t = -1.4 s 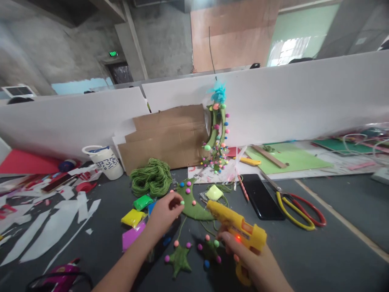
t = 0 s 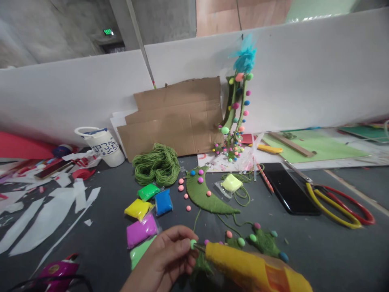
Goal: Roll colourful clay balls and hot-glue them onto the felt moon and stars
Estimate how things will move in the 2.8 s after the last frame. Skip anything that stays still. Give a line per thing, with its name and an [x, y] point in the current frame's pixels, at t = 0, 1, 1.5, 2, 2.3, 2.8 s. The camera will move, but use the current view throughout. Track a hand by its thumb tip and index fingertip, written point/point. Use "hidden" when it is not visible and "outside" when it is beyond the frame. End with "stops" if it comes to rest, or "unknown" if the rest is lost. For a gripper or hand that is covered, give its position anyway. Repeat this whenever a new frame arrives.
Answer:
light green clay ball: [193, 244] [191, 244] [191, 244] [193, 264] [194, 269] [200, 269]
left hand: [194, 240]/[195, 239] [195, 242]/[191, 241] [193, 241]/[191, 240] [191, 265]/[191, 266] [182, 276]/[190, 278] [187, 275]/[193, 280]

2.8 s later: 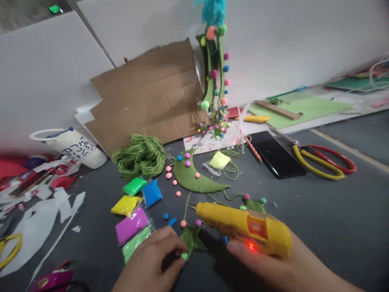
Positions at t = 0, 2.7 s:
yellow hot glue gun: [248, 227] [249, 210]
right hand: [225, 244]/[209, 223] [225, 224]/[219, 214]

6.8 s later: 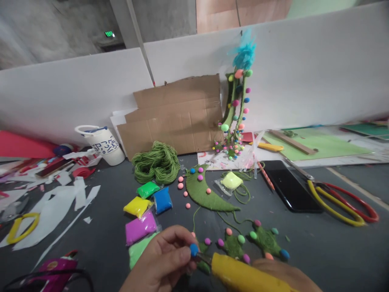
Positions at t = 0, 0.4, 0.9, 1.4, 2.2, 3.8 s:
yellow hot glue gun: hidden hidden [276, 246] [272, 244] [268, 246] [268, 245]
blue clay ball: [193, 250] [196, 250] [209, 265] [212, 265] [214, 269] [215, 266]
left hand: [194, 249]/[193, 246] [198, 251]/[194, 246] [203, 267]/[209, 266] [205, 265]/[210, 266] [207, 268]/[216, 272] [208, 266]/[215, 267]

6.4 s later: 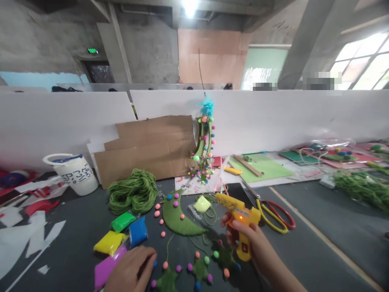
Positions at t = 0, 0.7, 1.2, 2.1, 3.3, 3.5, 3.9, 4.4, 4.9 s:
yellow hot glue gun: [240, 216] [269, 243] [238, 228] [241, 201] [242, 204] [238, 206] [237, 206] [202, 213] [212, 226]
pale yellow clay packet: [202, 205] [202, 205] [202, 205] [204, 206] [165, 184] stops
right hand: [232, 220]/[227, 221] [253, 263]/[248, 241] [237, 253]/[229, 235] [231, 214]/[228, 208] [230, 216]/[228, 211] [227, 216]/[226, 212] [224, 217]/[222, 214] [203, 227]/[201, 221] unknown

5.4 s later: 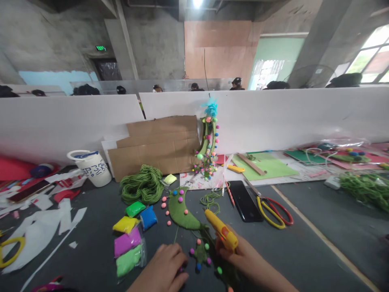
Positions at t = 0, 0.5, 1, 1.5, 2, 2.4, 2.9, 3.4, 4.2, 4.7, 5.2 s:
yellow hot glue gun: [222, 231] [223, 235] [224, 238] [227, 246] [240, 215] [216, 184] [208, 177] [208, 177] [210, 180] [213, 189] [211, 193]
magenta clay ball: [182, 192] [182, 192] [182, 192] [182, 192] [182, 192] [182, 192] [185, 193] [184, 187] [159, 172] [178, 184] [179, 184]
green felt moon with attached stars: [182, 216] [181, 218] [183, 219] [184, 223] stops
left hand: [187, 277]/[189, 271] [201, 274]/[199, 236] [194, 290]/[200, 249] [198, 282]/[198, 261] [175, 237]/[180, 234] [171, 201]/[177, 200] [185, 197]/[188, 195] [185, 190]/[187, 192] [157, 173]/[159, 171] [178, 187]/[179, 185] [178, 188]/[179, 185]
right hand: [224, 253]/[220, 249] [225, 260]/[219, 250] [226, 264]/[221, 254] [229, 276]/[222, 266] [231, 234]/[227, 224] [212, 200]/[211, 194] [205, 192]/[204, 187] [205, 191]/[203, 186] [205, 194]/[201, 189] [205, 198]/[203, 200] [201, 199]/[197, 195]

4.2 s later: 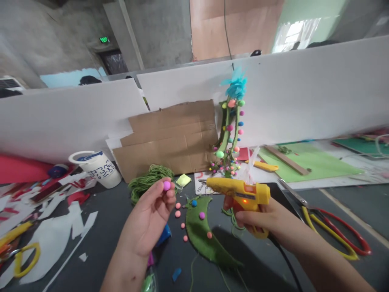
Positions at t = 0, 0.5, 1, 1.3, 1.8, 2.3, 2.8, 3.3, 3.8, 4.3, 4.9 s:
yellow hot glue gun: [242, 194] [248, 207] [245, 214] [245, 211] [244, 211] [244, 212] [244, 211] [244, 211] [252, 204] [266, 196] [261, 195]
magenta clay ball: [167, 186] [195, 200] [196, 199] [198, 199] [199, 201] [199, 201] [199, 201] [199, 200] [198, 196] [215, 191] hidden
left hand: [165, 183]/[167, 180] [195, 200]/[196, 197] [195, 201]/[195, 196] [195, 201]/[195, 198] [199, 204]/[197, 202] [199, 203]/[199, 202] [199, 204]/[198, 202] [198, 203]/[196, 200] [196, 196]/[194, 194] [211, 194]/[211, 195] [208, 195]/[210, 195]
right hand: [236, 216]/[229, 206] [237, 223]/[233, 222] [232, 224]/[222, 213] [233, 223]/[219, 205] [232, 224]/[238, 233] [230, 222]/[233, 230] [232, 221]/[218, 201] [231, 223]/[217, 199] [237, 209]/[228, 197] [251, 205]/[238, 194] [252, 204]/[239, 193]

